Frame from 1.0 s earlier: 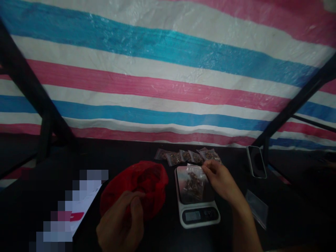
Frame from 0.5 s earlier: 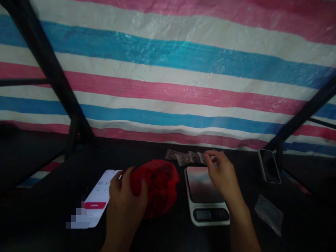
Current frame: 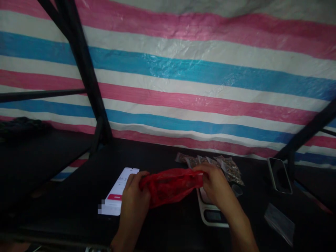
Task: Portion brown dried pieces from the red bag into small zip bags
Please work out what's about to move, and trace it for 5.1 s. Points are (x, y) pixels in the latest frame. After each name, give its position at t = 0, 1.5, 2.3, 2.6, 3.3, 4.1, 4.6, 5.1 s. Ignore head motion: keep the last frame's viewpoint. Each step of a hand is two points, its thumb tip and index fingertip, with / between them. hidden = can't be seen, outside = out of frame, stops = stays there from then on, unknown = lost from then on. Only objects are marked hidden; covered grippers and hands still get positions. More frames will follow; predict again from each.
red plastic bag: (171, 186) (182, 194) (174, 182) (172, 188) (174, 185) stops
small clear plastic scoop: (237, 190) (237, 190) (237, 190) (237, 190) (237, 190) (238, 187) (250, 182) hidden
right hand: (202, 175)/(189, 172) (212, 181)/(195, 173) (192, 183)/(181, 171) (195, 186)/(183, 178) (183, 162)/(180, 146) (241, 193)/(235, 182) (249, 188)/(245, 172) (229, 166)/(229, 165)

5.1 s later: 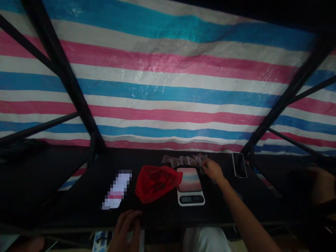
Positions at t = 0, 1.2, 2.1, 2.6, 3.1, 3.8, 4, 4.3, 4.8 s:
small clear zip bag: (202, 162) (198, 189) (201, 200) (164, 182) (168, 190) (170, 181) (168, 184) (164, 174) (164, 162)
left hand: (139, 219)/(142, 213) (145, 187)/(143, 175) (155, 189)/(145, 182) (136, 195)/(143, 179) (145, 197)/(146, 179) (159, 185)/(161, 172) (164, 176)/(167, 169) (161, 170)/(167, 165) (165, 163)/(166, 169)
right hand: (201, 163)/(202, 162) (198, 182)/(190, 187) (204, 194)/(194, 191) (156, 178)/(157, 172) (167, 183)/(165, 190) (174, 179)/(170, 181) (169, 181)/(168, 183) (165, 171)/(166, 176) (164, 166)/(165, 169)

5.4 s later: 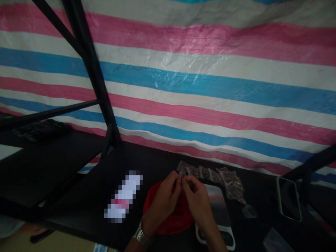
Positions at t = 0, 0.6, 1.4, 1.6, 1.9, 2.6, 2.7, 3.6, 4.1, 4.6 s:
small clear zip bag: (182, 176) (182, 178) (177, 186) (176, 188) (175, 189) (177, 189) (177, 192) (168, 168) (162, 168) (162, 169)
small clear zip bag: (234, 186) (234, 186) (234, 186) (234, 186) (234, 186) (234, 186) (234, 186) (234, 186) (231, 179) (230, 179)
left hand: (180, 179)/(180, 187) (174, 176)/(179, 180) (173, 183)/(177, 184) (172, 184)/(176, 184) (173, 186)/(179, 186) (174, 190)/(182, 181) (173, 191)/(183, 185) (164, 174)/(163, 167) (157, 167)/(155, 163) (166, 171)/(170, 168)
right hand: (180, 177)/(180, 185) (189, 173)/(188, 167) (181, 188)/(178, 178) (182, 185)/(177, 180) (180, 184)/(177, 179) (183, 190)/(178, 182) (181, 191)/(176, 183) (200, 179)/(198, 170) (226, 187)/(226, 184) (230, 188)/(228, 183)

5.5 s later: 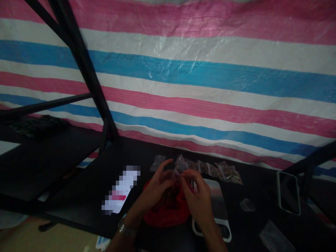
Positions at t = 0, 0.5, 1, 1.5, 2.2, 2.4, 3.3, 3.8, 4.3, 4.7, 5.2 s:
small clear zip bag: (180, 169) (166, 178) (164, 181) (173, 185) (173, 186) (172, 187) (163, 163) (165, 165) stops
small clear zip bag: (229, 172) (229, 172) (229, 172) (229, 172) (229, 172) (229, 172) (229, 172) (228, 172) (229, 172) (189, 180) (177, 182)
left hand: (176, 176)/(174, 162) (171, 172)/(171, 168) (172, 175)/(171, 170) (174, 178)/(178, 172) (168, 188)/(176, 175) (168, 186)/(175, 177) (159, 157)/(159, 155) (158, 163)/(160, 161) (154, 163)/(158, 164) (188, 184)/(190, 181) (178, 184)/(179, 190)
right hand: (183, 178)/(181, 174) (177, 189)/(173, 191) (189, 199)/(181, 198) (179, 189)/(175, 188) (180, 189)/(174, 191) (178, 189)/(175, 192) (189, 178)/(186, 182) (224, 171)/(226, 169) (226, 170)/(224, 173) (194, 182)/(193, 186) (186, 180)/(185, 186)

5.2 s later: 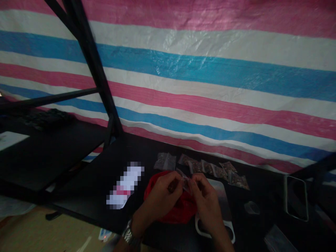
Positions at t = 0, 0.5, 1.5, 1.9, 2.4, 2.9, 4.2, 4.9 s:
small clear zip bag: (183, 181) (177, 182) (176, 181) (169, 179) (171, 181) (168, 166) (173, 161) (173, 161)
small clear zip bag: (239, 181) (239, 181) (239, 181) (239, 181) (239, 181) (239, 181) (230, 162) (185, 177)
left hand: (183, 183)/(184, 188) (175, 166)/(180, 176) (184, 187)/(184, 178) (183, 182)/(181, 181) (184, 180)/(180, 178) (170, 157)/(164, 155) (183, 178)/(186, 177) (185, 178)/(183, 183)
right hand: (191, 179)/(190, 185) (187, 184)/(182, 186) (190, 180)/(185, 182) (194, 179)/(188, 182) (196, 179)/(189, 182) (203, 177)/(195, 179) (235, 168)/(233, 167) (191, 175)/(189, 174)

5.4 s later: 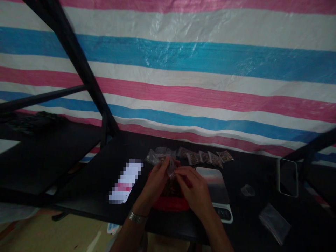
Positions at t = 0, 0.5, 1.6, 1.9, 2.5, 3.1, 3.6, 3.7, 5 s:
small clear zip bag: (171, 167) (168, 166) (174, 169) (174, 167) (164, 161) (162, 151) stops
small clear zip bag: (215, 160) (215, 160) (215, 160) (215, 160) (215, 160) (212, 157) (215, 155) (209, 154) (172, 163)
left hand: (171, 155)/(175, 162) (173, 167)/(174, 159) (185, 169)/(180, 169) (184, 168)/(179, 169) (161, 149)/(163, 152) (160, 149)/(163, 147) (162, 152)/(166, 152) (165, 151)/(169, 150) (173, 158)/(175, 161)
right hand: (179, 174)/(174, 174) (189, 170)/(186, 171) (198, 167)/(194, 168) (199, 167)/(195, 168) (202, 166)/(198, 166) (208, 156)/(209, 156) (214, 152)/(215, 151) (214, 152)/(216, 149) (181, 171)/(180, 171)

